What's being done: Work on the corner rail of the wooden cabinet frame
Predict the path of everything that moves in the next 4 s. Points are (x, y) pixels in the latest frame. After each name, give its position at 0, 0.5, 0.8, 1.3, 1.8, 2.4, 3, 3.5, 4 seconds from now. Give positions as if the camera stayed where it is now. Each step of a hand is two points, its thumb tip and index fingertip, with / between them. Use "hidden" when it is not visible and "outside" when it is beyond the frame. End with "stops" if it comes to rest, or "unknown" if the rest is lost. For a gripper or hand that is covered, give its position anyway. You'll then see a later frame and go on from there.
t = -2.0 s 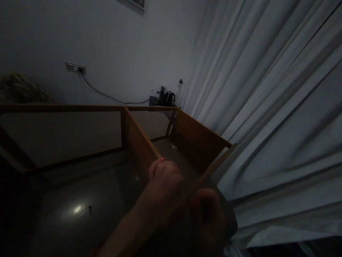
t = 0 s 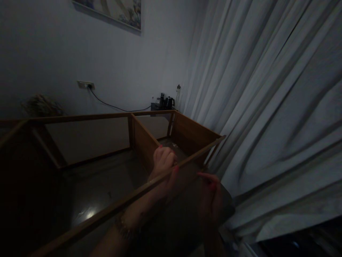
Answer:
right hand: (208, 184)/(197, 176) (207, 184)/(189, 182) (199, 183)/(182, 183) (193, 185)/(177, 181) (199, 174)/(182, 180) (195, 180)/(182, 181) (195, 179)/(181, 177) (189, 180)/(179, 174) (187, 183)/(176, 175)

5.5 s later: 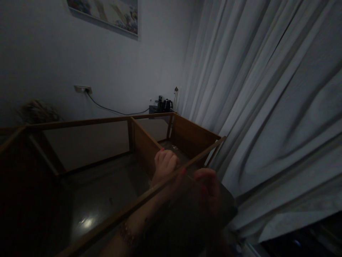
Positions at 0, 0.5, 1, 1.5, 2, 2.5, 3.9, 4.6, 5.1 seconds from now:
right hand: (202, 184)/(194, 182) (198, 198)/(184, 191) (196, 191)/(188, 187) (201, 190)/(194, 188) (201, 187)/(195, 180) (200, 184)/(194, 182) (190, 198)/(184, 193) (199, 193)/(185, 187) (197, 187)/(190, 178)

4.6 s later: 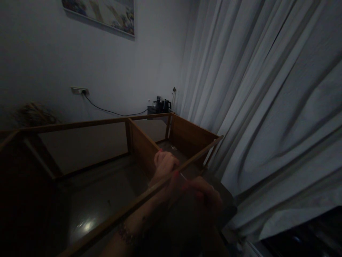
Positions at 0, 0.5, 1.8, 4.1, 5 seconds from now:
small metal hex key: (185, 178) (186, 180) (188, 182) hidden (175, 181)
left hand: (178, 167)/(180, 170) (177, 169)/(177, 166) (176, 170)/(175, 168) (178, 166)/(176, 170) (170, 156)/(172, 158)
right hand: (197, 193)/(183, 187) (195, 187)/(188, 178) (194, 185)/(198, 197) unknown

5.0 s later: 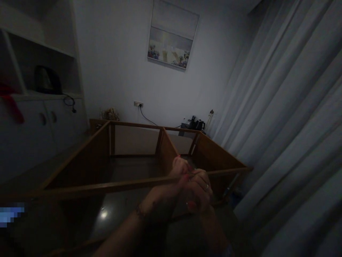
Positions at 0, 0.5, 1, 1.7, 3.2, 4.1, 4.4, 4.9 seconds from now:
small metal hex key: (188, 201) (190, 185) (189, 182) (190, 180) (192, 181) (191, 180) stops
right hand: (191, 202)/(182, 191) (190, 198)/(187, 193) (186, 199)/(184, 192) (191, 192)/(187, 192) (198, 190)/(195, 185) (197, 194)/(189, 191) (196, 197)/(188, 188) (190, 197)/(191, 191)

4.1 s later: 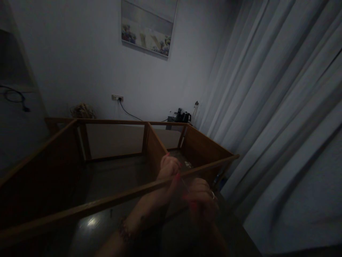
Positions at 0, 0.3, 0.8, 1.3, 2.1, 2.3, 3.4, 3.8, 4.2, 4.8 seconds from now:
left hand: (181, 176)/(185, 176) (181, 172)/(181, 178) (181, 172)/(178, 176) (177, 179)/(181, 166) (180, 173)/(182, 176) (180, 173)/(183, 176) (180, 173)/(181, 176) stops
right hand: (194, 202)/(184, 199) (192, 206)/(182, 196) (186, 210)/(186, 200) (188, 206)/(184, 199) (197, 192)/(188, 200) (199, 190)/(188, 198) (192, 196)/(192, 203) (197, 194)/(192, 208) (197, 202)/(182, 192) (191, 202)/(181, 193)

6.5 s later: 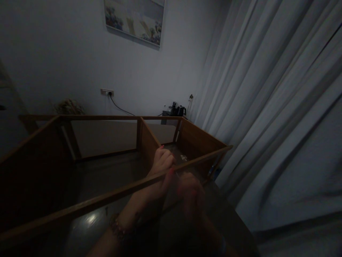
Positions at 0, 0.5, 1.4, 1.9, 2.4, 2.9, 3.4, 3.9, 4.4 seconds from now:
right hand: (189, 191)/(176, 193) (185, 187)/(176, 178) (184, 190)/(174, 186) (184, 198)/(177, 199) (183, 193)/(183, 190) (188, 195)/(184, 187) (194, 190)/(181, 192) (194, 191)/(186, 185) (191, 191)/(187, 186)

